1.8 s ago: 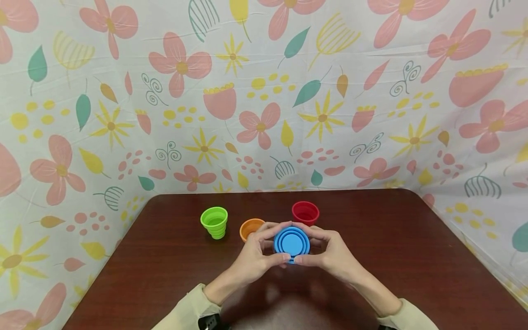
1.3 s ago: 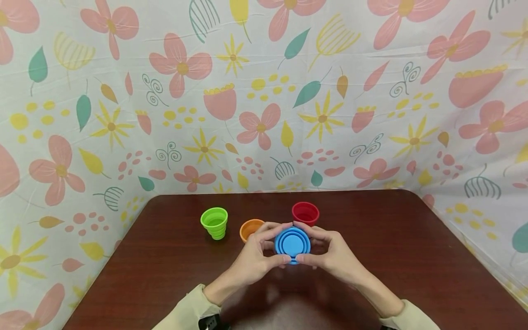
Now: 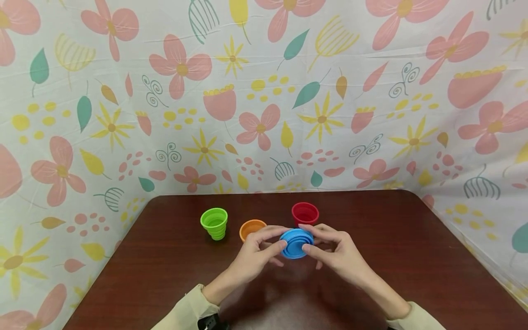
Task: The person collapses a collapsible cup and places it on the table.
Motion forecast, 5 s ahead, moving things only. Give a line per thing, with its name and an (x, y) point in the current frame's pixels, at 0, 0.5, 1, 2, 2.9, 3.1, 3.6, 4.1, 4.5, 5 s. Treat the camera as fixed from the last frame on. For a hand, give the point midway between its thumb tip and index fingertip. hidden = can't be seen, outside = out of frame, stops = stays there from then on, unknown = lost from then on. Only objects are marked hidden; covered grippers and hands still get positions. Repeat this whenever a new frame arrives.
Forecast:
blue collapsible cup: (296, 244) (299, 246) (296, 244) (299, 247) (315, 247) (323, 245) (339, 246) (348, 245) (353, 245) (354, 246)
left hand: (299, 236) (300, 241) (300, 238) (305, 245) (315, 247) (317, 246) (331, 251) (343, 250) (345, 248) (350, 248)
right hand: (311, 237) (310, 238) (310, 240) (310, 246) (325, 246) (332, 245) (348, 244) (358, 242) (361, 243) (363, 244)

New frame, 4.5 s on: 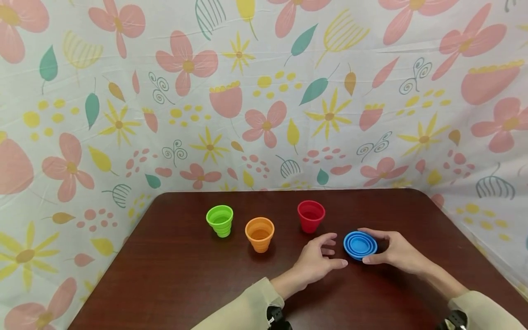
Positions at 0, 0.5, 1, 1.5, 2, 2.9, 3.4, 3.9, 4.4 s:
left hand: (352, 248) (357, 248) (359, 249) (359, 249) (357, 251) (334, 258) (323, 247) (316, 223) (315, 216)
right hand: (368, 242) (370, 244) (370, 245) (370, 245) (370, 243) (335, 259) (334, 253) (337, 230) (333, 218)

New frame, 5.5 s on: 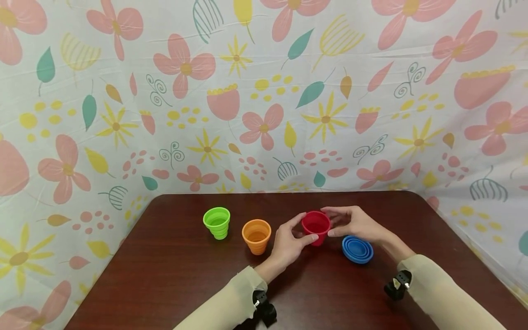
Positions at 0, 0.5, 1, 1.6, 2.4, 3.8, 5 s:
red collapsible cup: (316, 227) (318, 230) (319, 231) (321, 232) (311, 238) (291, 243) (293, 244)
left hand: (321, 223) (322, 225) (322, 226) (323, 226) (313, 232) (293, 233) (290, 229)
right hand: (334, 221) (334, 224) (335, 225) (337, 226) (328, 232) (310, 232) (315, 231)

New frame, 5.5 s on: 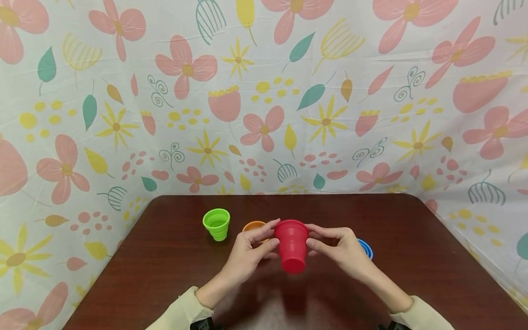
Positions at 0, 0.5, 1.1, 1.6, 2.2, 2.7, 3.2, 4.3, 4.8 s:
left hand: (289, 231) (290, 234) (292, 233) (295, 235) (297, 239) (298, 238) (297, 234) (292, 234) (297, 237)

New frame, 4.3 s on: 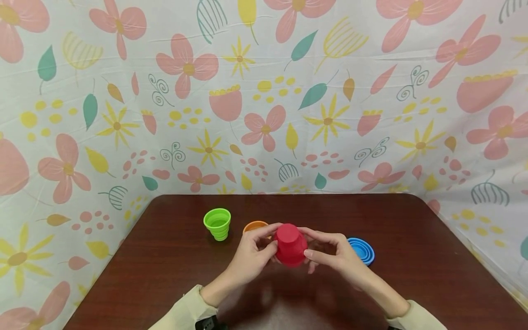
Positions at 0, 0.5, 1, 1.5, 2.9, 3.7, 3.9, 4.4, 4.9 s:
left hand: (293, 234) (298, 238) (299, 241) (302, 243) (300, 242) (297, 241) (297, 241) (293, 234) (294, 234)

